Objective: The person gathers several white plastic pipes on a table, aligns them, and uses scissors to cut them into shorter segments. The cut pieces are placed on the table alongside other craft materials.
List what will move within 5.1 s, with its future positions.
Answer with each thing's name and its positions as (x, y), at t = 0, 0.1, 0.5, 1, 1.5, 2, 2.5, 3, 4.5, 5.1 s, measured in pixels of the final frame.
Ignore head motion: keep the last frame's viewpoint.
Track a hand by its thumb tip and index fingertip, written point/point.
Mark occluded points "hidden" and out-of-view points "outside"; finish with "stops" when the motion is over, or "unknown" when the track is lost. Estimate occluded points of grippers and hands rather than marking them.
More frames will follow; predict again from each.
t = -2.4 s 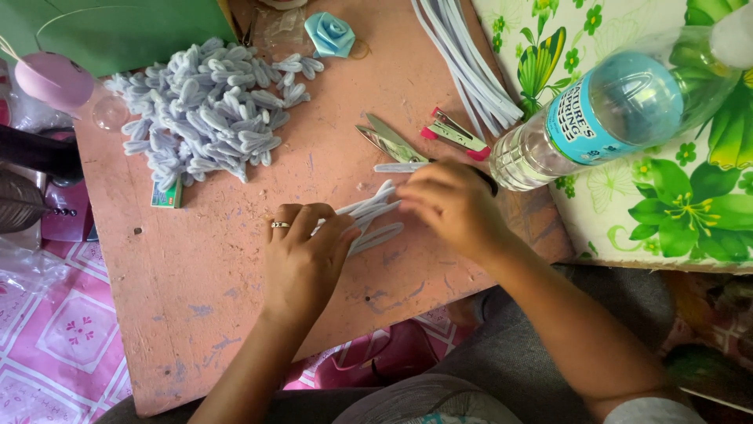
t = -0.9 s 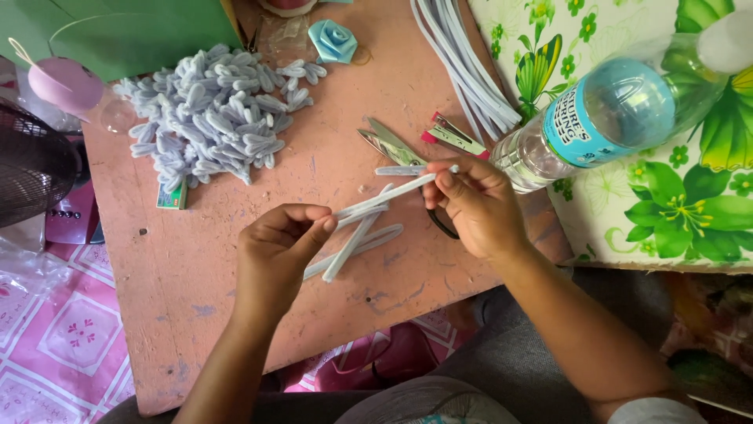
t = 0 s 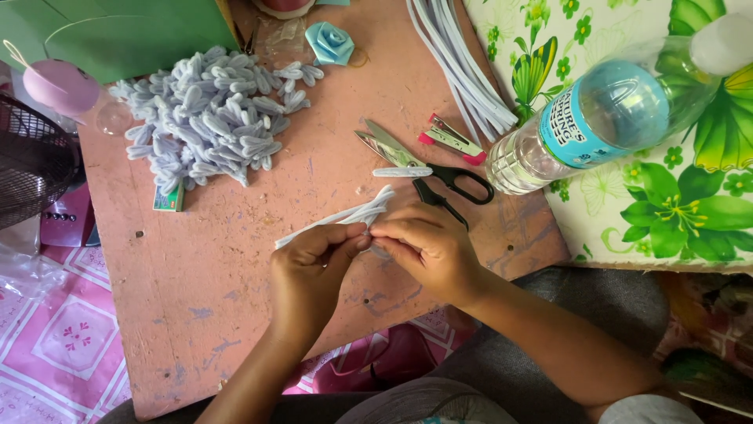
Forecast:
white pipe cleaner piece: (369, 233) (369, 233) (361, 222) (366, 220) (403, 174) (397, 177) stops
white pipe cleaner piece: hidden hidden hidden hidden hidden (370, 228) (377, 230) (398, 194) (363, 223) (365, 219)
left hand: (364, 235)/(359, 229) (365, 234)/(360, 229) (333, 217)/(333, 215) (336, 217)/(340, 220) (338, 231)/(336, 228) (360, 243)/(359, 237) (363, 234)/(365, 232) (359, 235)/(354, 227) (329, 216)/(331, 214) (335, 220)/(336, 221)
right hand: (372, 234)/(364, 228) (371, 235)/(363, 231) (373, 234)/(375, 209) (385, 215)/(387, 214) (414, 173)/(420, 158) (393, 219)/(386, 203) (418, 204)/(417, 214) (446, 171)/(441, 162) (377, 235)/(375, 212) (387, 216)/(387, 206)

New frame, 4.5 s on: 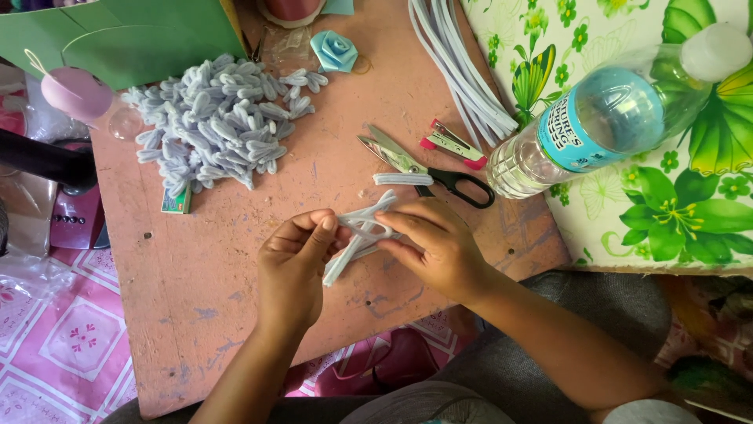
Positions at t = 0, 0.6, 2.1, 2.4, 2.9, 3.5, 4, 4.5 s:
white pipe cleaner piece: (366, 225) (366, 221) (403, 181) stops
white pipe cleaner piece: hidden hidden hidden (356, 219) (358, 216) (364, 198) (397, 192) (380, 230)
left hand: (333, 219)/(335, 217) (339, 223)/(340, 224) (359, 236)/(347, 231) (340, 232)/(336, 233) (328, 215)/(325, 223) (343, 226)/(343, 226) (344, 226)/(342, 220) (355, 231)/(353, 223)
right hand: (379, 237)/(377, 214) (389, 218)/(389, 209) (418, 179)/(420, 165) (388, 202)/(394, 204) (399, 206)/(404, 208) (420, 196)/(414, 174) (438, 175)/(428, 165) (410, 205)/(394, 201)

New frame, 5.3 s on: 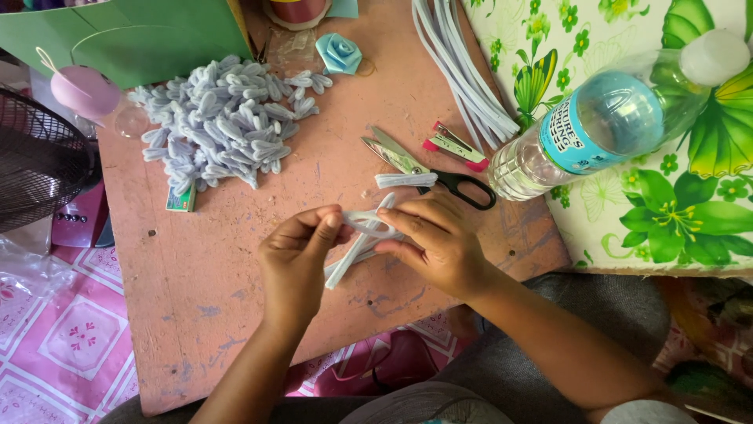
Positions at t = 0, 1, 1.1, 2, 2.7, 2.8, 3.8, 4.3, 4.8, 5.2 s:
white pipe cleaner piece: (368, 223) (413, 193) (412, 191) (398, 189) stops
white pipe cleaner piece: (354, 246) (354, 246) (372, 231) (388, 229) (406, 207) (408, 200) (379, 237) (373, 221) (394, 195) (415, 194)
white pipe cleaner piece: hidden hidden hidden (368, 212) (368, 212) (368, 212) (368, 212) (368, 212) (368, 212) (354, 216)
left hand: (337, 217)/(340, 213) (365, 241)/(356, 234) (365, 252)/(354, 244) (364, 245)/(367, 253) (363, 241)/(359, 231) (357, 235)/(353, 224) (375, 236)/(371, 229) (341, 219)/(343, 216) (345, 230)/(340, 222) (333, 241)/(330, 241)
right hand: (377, 234)/(377, 211) (430, 193)/(433, 185) (433, 196)/(434, 177) (421, 200)/(416, 196) (442, 188)/(432, 180) (446, 181)/(435, 174) (379, 234)/(371, 232) (387, 228)/(388, 215) (415, 199)/(417, 201) (423, 187)/(422, 170)

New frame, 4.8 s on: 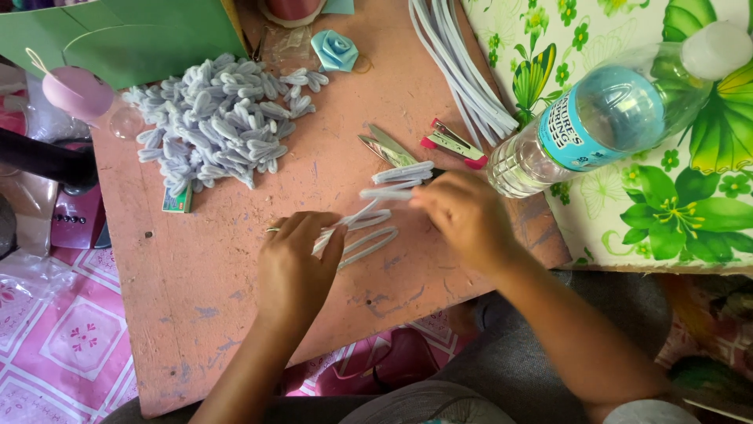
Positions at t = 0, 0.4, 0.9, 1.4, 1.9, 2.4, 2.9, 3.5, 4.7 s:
white pipe cleaner piece: (389, 194) (410, 193) stops
white pipe cleaner piece: (353, 219) (348, 216) (384, 261) (390, 246) (397, 240) (398, 199) (375, 238) (368, 233) (412, 182)
left hand: (342, 229)/(337, 222) (331, 241)/(327, 241) (380, 263)/(384, 271) (356, 257)/(361, 263) (369, 257)/(375, 262) (331, 226)/(328, 218) (365, 235)/(362, 229) (359, 229)/(360, 227) (326, 228)/(321, 230)
right hand: (412, 198)/(414, 200) (420, 185)/(419, 168) (421, 214)/(415, 201) (429, 222)/(425, 217) (426, 223)/(420, 212) (449, 178)/(445, 172) (378, 231)/(371, 222) (374, 237)/(372, 221) (421, 180)/(422, 157)

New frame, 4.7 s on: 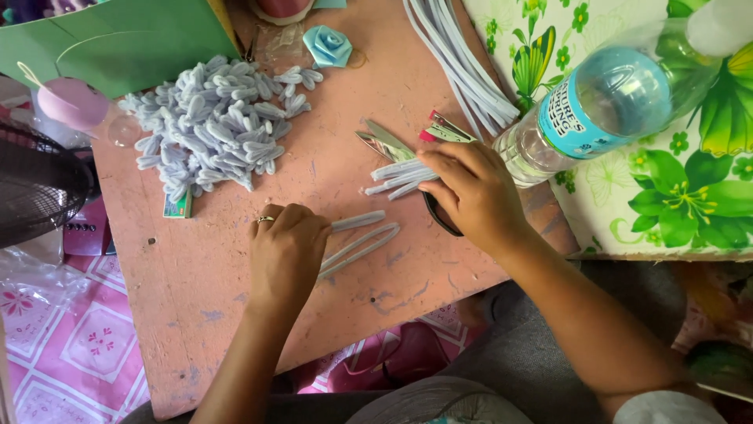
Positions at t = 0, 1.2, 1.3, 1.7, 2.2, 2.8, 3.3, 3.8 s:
white pipe cleaner piece: (351, 220) (380, 214) (383, 212) (389, 218) (390, 214) (388, 200) (366, 222) (365, 222)
left hand: (326, 227)/(320, 230) (352, 229)/(350, 229) (354, 230)/(353, 230) (353, 229)/(354, 230) (365, 233)/(360, 230) (345, 222)/(343, 210) (358, 226)/(355, 220) (333, 214)/(339, 216)
right hand: (418, 176)/(418, 152) (404, 205)/(402, 193) (405, 207)/(404, 194) (412, 206)/(413, 215) (415, 200)/(408, 193) (424, 178)/(414, 163) (372, 223)/(363, 221) (369, 236)/(369, 208)

